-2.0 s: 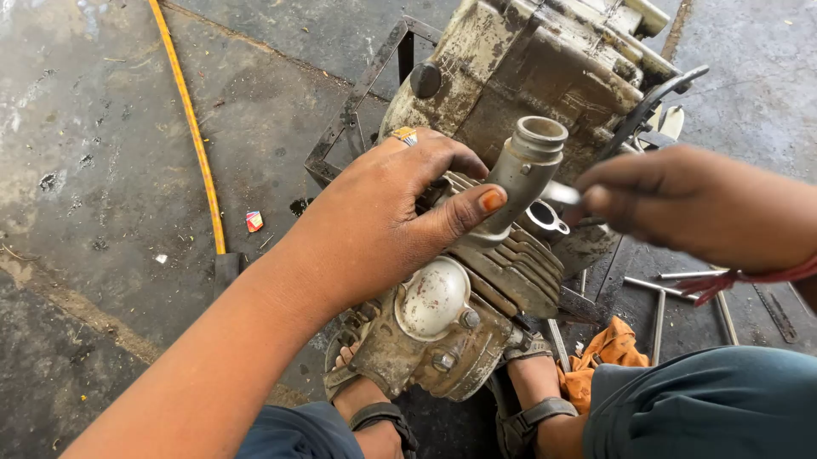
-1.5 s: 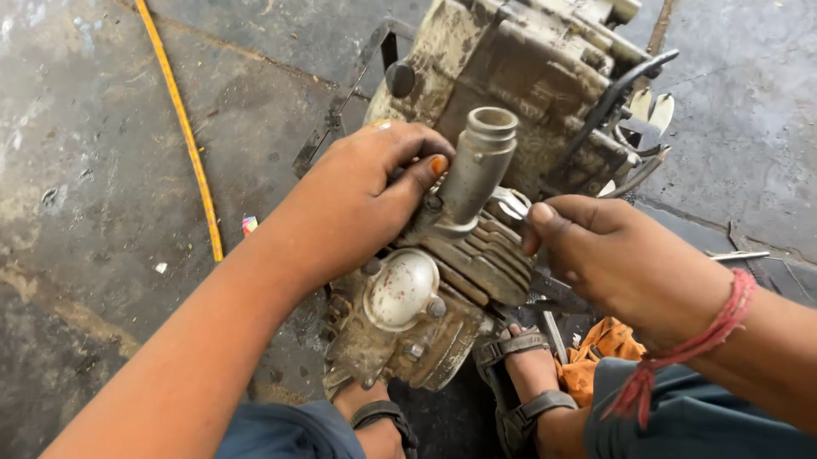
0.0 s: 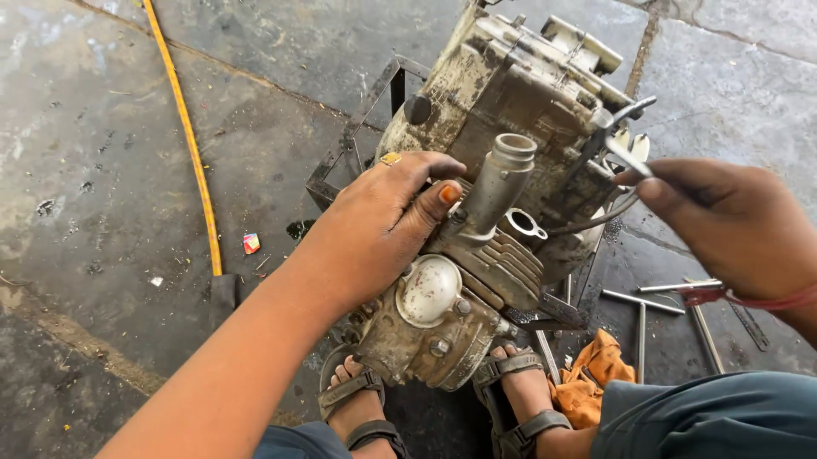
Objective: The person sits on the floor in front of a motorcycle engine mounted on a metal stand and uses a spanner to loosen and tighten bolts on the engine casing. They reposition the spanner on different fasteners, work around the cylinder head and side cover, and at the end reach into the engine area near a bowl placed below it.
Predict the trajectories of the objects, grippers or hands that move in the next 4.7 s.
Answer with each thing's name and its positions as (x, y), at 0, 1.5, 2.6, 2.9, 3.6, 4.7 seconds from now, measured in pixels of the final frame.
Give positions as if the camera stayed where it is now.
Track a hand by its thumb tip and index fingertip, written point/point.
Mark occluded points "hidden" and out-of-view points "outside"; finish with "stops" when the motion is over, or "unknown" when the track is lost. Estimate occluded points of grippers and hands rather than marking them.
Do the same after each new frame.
silver ring spanner: (654, 176) (589, 263) (575, 320) (569, 316) (564, 285) (418, 247)
left hand: (458, 191)/(453, 169) (460, 190)/(451, 168) (426, 182)/(442, 159) (422, 181)/(446, 159) (437, 181)/(447, 165) (441, 206)/(456, 181)
right hand: (646, 192)/(634, 182) (592, 303)/(548, 215) (651, 271)/(559, 266) (622, 283)/(556, 270) (564, 313)/(560, 273) (416, 217)/(393, 250)

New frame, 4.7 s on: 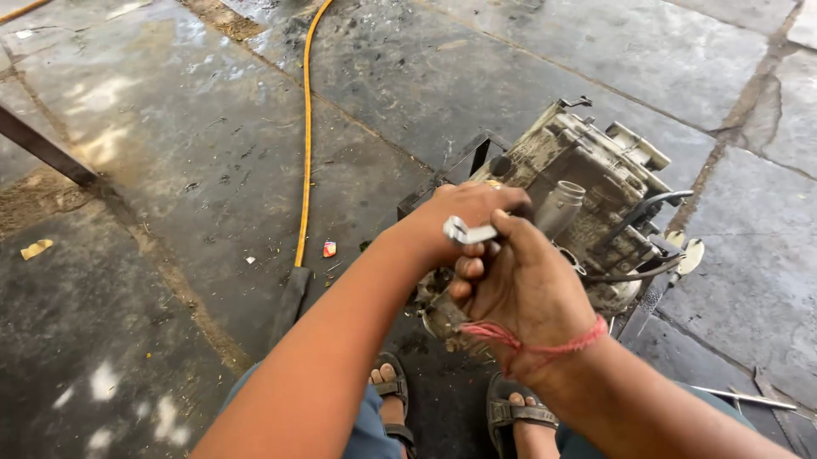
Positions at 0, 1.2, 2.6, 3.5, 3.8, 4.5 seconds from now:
silver ring spanner: (500, 232) (615, 262) (471, 253) (470, 148) (523, 106) (610, 313)
left hand: (509, 226)/(522, 213) (541, 219)/(536, 206) (531, 223)/(518, 202) (500, 204)/(501, 201) (542, 195)/(552, 186) (502, 224)/(537, 219)
right hand: (503, 212)/(483, 231) (597, 257)/(587, 268) (466, 286)/(453, 255) (469, 152)/(477, 147) (511, 101)/(498, 88) (597, 333)/(580, 303)

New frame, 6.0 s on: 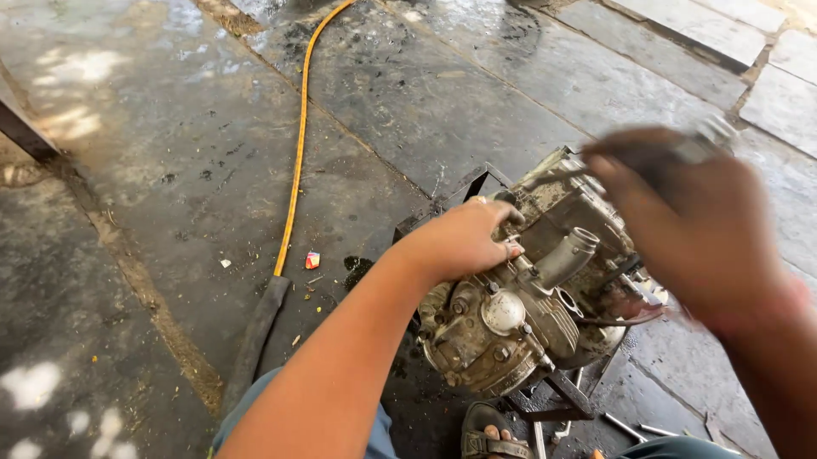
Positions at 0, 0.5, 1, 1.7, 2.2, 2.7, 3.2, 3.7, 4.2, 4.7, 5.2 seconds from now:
silver ring spanner: (613, 166) (589, 346) (537, 335) (547, 199) (641, 162) (625, 346) (606, 338) (498, 218) (575, 218) (612, 220) (691, 289)
grimy motorcycle engine: (539, 265) (551, 271) (534, 270) (541, 277) (534, 263) (535, 269) (515, 267) (481, 271) (545, 263) (539, 260) (584, 277)
left hand: (515, 255)/(516, 219) (501, 268)/(539, 241) (495, 263)/(542, 258) (453, 217)/(443, 208) (527, 227)/(547, 207) (520, 271)/(564, 263) (530, 266)/(554, 282) (486, 180)/(514, 163) (477, 212)/(482, 191) (508, 261)/(505, 232) (624, 318)/(609, 261)
right hand: (604, 165)/(593, 156) (582, 380)/(575, 354) (523, 350)/(518, 330) (530, 155)/(536, 175) (655, 147)/(627, 145) (629, 370)/(619, 355) (608, 413)/(605, 394) (482, 244)/(510, 242) (548, 170)/(555, 182) (640, 172)/(635, 185) (780, 269)/(783, 284)

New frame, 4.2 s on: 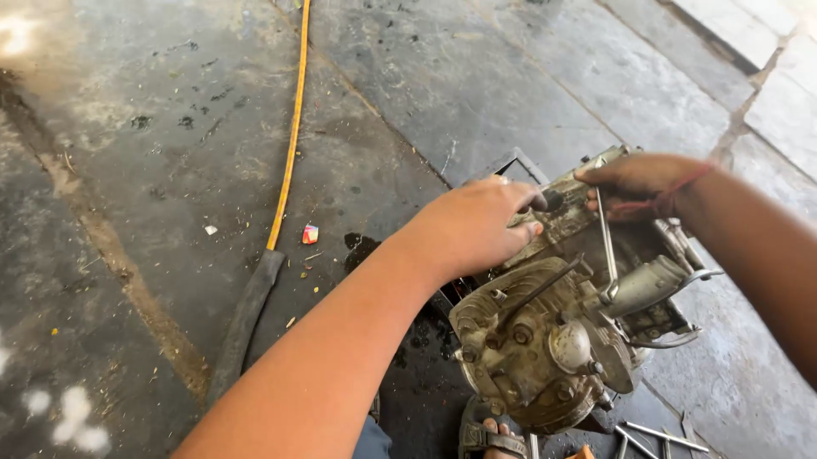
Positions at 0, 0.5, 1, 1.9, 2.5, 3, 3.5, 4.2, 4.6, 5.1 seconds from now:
silver ring spanner: (605, 229) (636, 233) (753, 334) (688, 385) (681, 408) (614, 346) (639, 379) (681, 410) (686, 391) (673, 413)
grimy motorcycle engine: (581, 280) (570, 275) (648, 313) (631, 315) (582, 298) (597, 289) (596, 300) (603, 297) (613, 313) (602, 301)
left hand: (536, 228)/(538, 202) (570, 290)/(560, 252) (700, 370)/(678, 299) (618, 302)/(616, 284) (583, 293)/(582, 271) (585, 227)/(568, 222) (607, 273)/(579, 231) (702, 342)/(683, 331) (630, 287)/(601, 274) (609, 294)/(600, 263)
right hand: (583, 174)/(589, 188) (675, 187)/(666, 199) outside (699, 440)/(679, 357) (699, 458)/(689, 392) (600, 321)/(588, 319) (666, 379)/(641, 406) outside/(694, 404) outside/(694, 399) (687, 441)/(666, 400)

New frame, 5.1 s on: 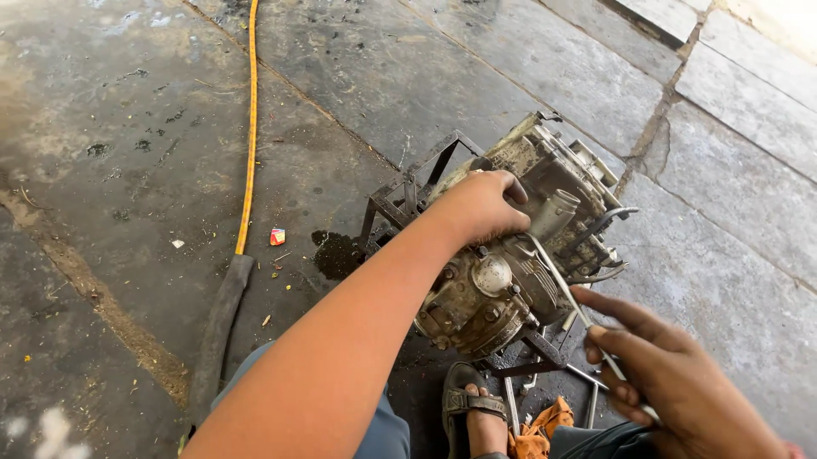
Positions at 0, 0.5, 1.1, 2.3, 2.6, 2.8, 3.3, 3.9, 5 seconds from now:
silver ring spanner: (583, 316) (496, 256) (495, 225) (598, 292) (589, 283) (580, 284) (598, 303) (593, 309) (593, 302)
grimy motorcycle engine: (523, 236) (538, 238) (538, 238) (538, 238) (538, 238) (538, 238) (539, 238) (528, 230) (544, 229)
left hand: (521, 224)/(515, 201) (489, 190)/(499, 189) (483, 168)/(488, 178) (529, 226)/(519, 212) (523, 229)/(522, 216) (494, 229)/(520, 217) (511, 238)/(509, 188) (488, 215)/(494, 206) (488, 201)/(471, 195)
right hand: (593, 335)/(580, 309) (478, 232)/(480, 236) (491, 201)/(478, 212) (609, 302)/(599, 283) (602, 309)/(581, 270) (604, 317)/(575, 279) (613, 326)/(590, 286) (626, 324)/(589, 302) (608, 341)/(598, 316)

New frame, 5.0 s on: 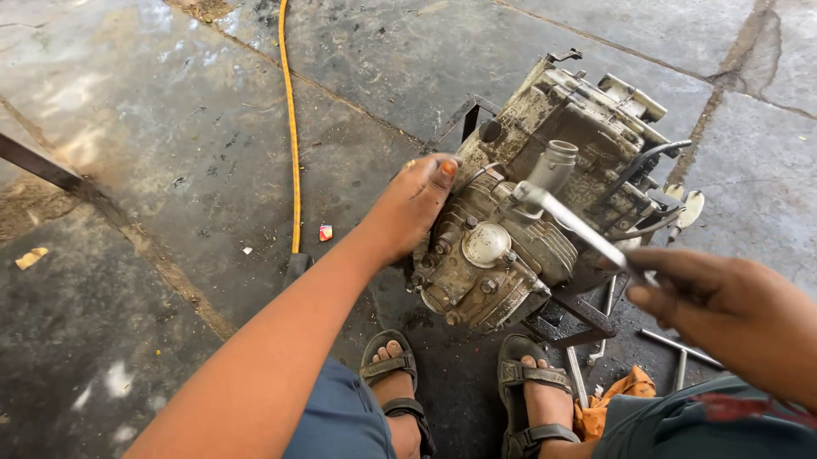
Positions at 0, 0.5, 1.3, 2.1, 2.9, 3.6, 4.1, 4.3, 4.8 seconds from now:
silver ring spanner: (615, 256) (605, 289) (591, 321) (553, 332) (584, 330) (608, 306) (611, 321) (605, 332) (596, 308)
left hand: (451, 167)/(455, 163) (494, 228)/(502, 202) (504, 309)/(529, 223) (509, 291)/(521, 197) (509, 276)/(525, 203) (470, 332)/(537, 225) (469, 310)/(535, 230) (467, 312)/(534, 234) (474, 286)/(483, 192)
right hand: (634, 298)/(628, 271) (631, 320)/(604, 276) (613, 335)/(582, 336) (581, 364)/(567, 378) (591, 337)/(606, 386) (624, 320)/(630, 350) (632, 334)/(603, 336) (624, 351)/(598, 355) (616, 343)/(630, 341)

